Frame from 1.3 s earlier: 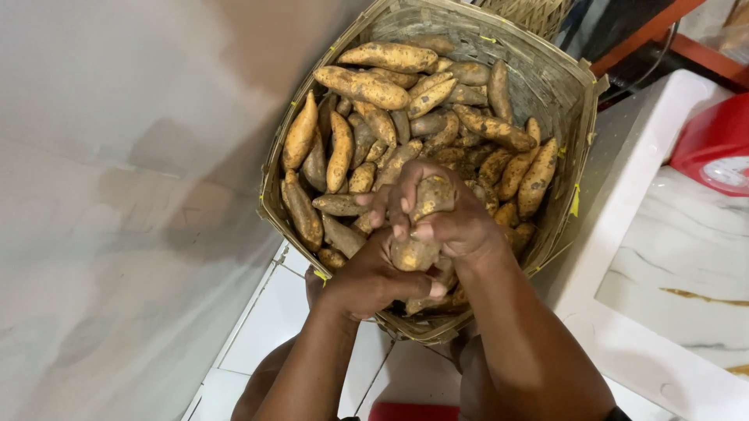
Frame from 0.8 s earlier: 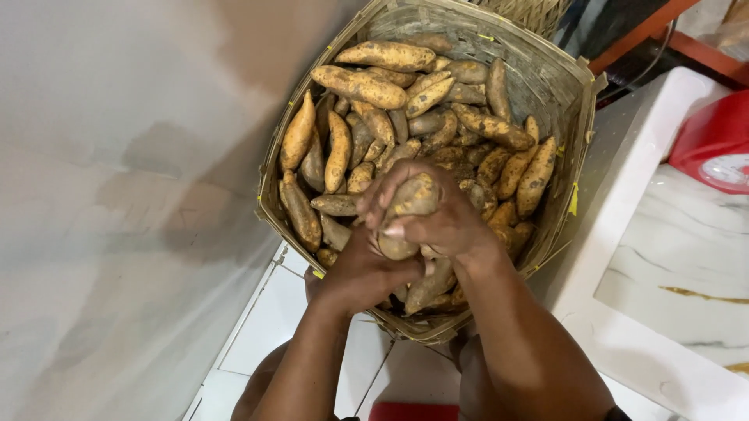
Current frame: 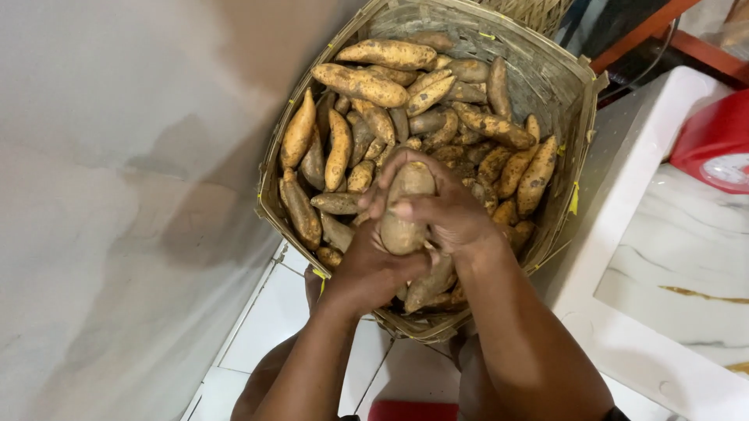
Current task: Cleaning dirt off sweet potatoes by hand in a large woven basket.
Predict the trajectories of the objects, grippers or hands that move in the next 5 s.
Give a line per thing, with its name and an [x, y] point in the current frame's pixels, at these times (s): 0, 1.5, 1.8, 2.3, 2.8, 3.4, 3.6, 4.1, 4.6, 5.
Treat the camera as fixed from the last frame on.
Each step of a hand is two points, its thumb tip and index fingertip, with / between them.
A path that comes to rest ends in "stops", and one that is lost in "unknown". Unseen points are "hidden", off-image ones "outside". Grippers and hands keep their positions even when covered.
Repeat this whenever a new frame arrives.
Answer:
large dirty brown sweet potato: [407, 210] [401, 201] [410, 210] [384, 200] [380, 198] [385, 197] [399, 199] [384, 204] [398, 202] [398, 209]
left hand: [425, 262]/[429, 236] [405, 228]/[377, 205] [423, 260]/[420, 238] [406, 240]/[395, 209] [416, 236]/[413, 225] [407, 255]/[419, 240] [423, 246]/[422, 231] [406, 241]/[409, 215] [431, 221]/[397, 208] [360, 194]/[410, 219]
right hand: [395, 214]/[382, 189] [365, 207]/[380, 177] [378, 217]/[392, 191] [352, 232]/[361, 183] [352, 221]/[361, 187] [364, 205]/[371, 194] [391, 163]/[374, 194] [369, 201]/[368, 179] [413, 149]/[379, 165] [417, 151]/[389, 161]

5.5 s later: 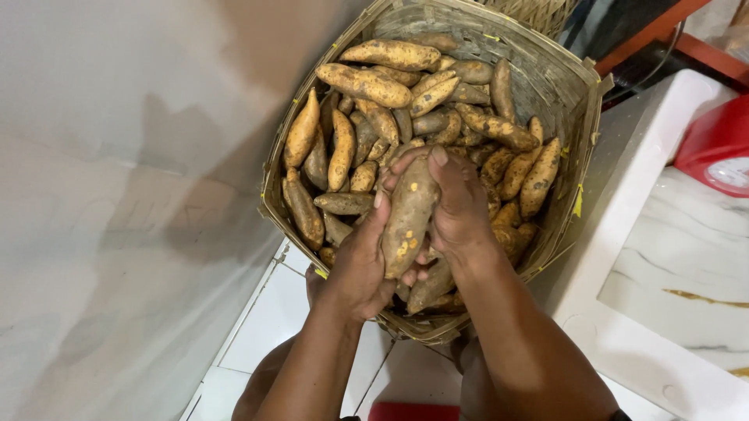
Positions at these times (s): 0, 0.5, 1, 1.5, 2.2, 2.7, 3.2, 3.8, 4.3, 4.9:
large dirty brown sweet potato: [410, 215] [397, 195] [399, 198] [404, 199] [398, 197] [374, 188] [421, 213] [401, 202] [378, 207] [345, 219]
left hand: [382, 204]/[422, 205] [368, 183]/[403, 181] [363, 195]/[411, 210] [396, 203]/[410, 205] [420, 208]/[419, 212] [358, 178]/[373, 169] [411, 208]/[426, 217] [389, 203]/[409, 212] [373, 193]/[350, 159] [292, 174]/[336, 179]
right hand: [434, 152]/[394, 170] [378, 176]/[377, 155] [391, 175]/[372, 151] [408, 160]/[380, 171] [396, 161]/[386, 153] [410, 150]/[380, 146] [437, 139]/[387, 149] [418, 149]/[363, 168] [387, 189]/[372, 169] [352, 220]/[340, 175]

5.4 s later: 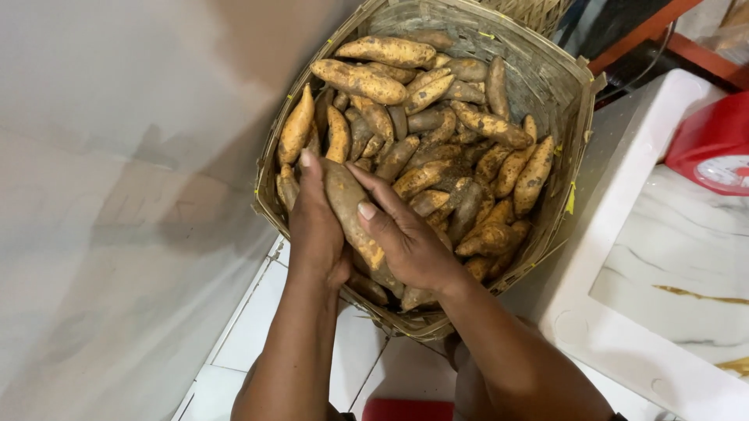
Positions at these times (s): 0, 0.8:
large dirty brown sweet potato: [352, 214] [372, 196]
left hand: [301, 145]/[332, 164] [383, 173]/[358, 168]
right hand: [359, 209]/[343, 162] [396, 172]/[359, 200]

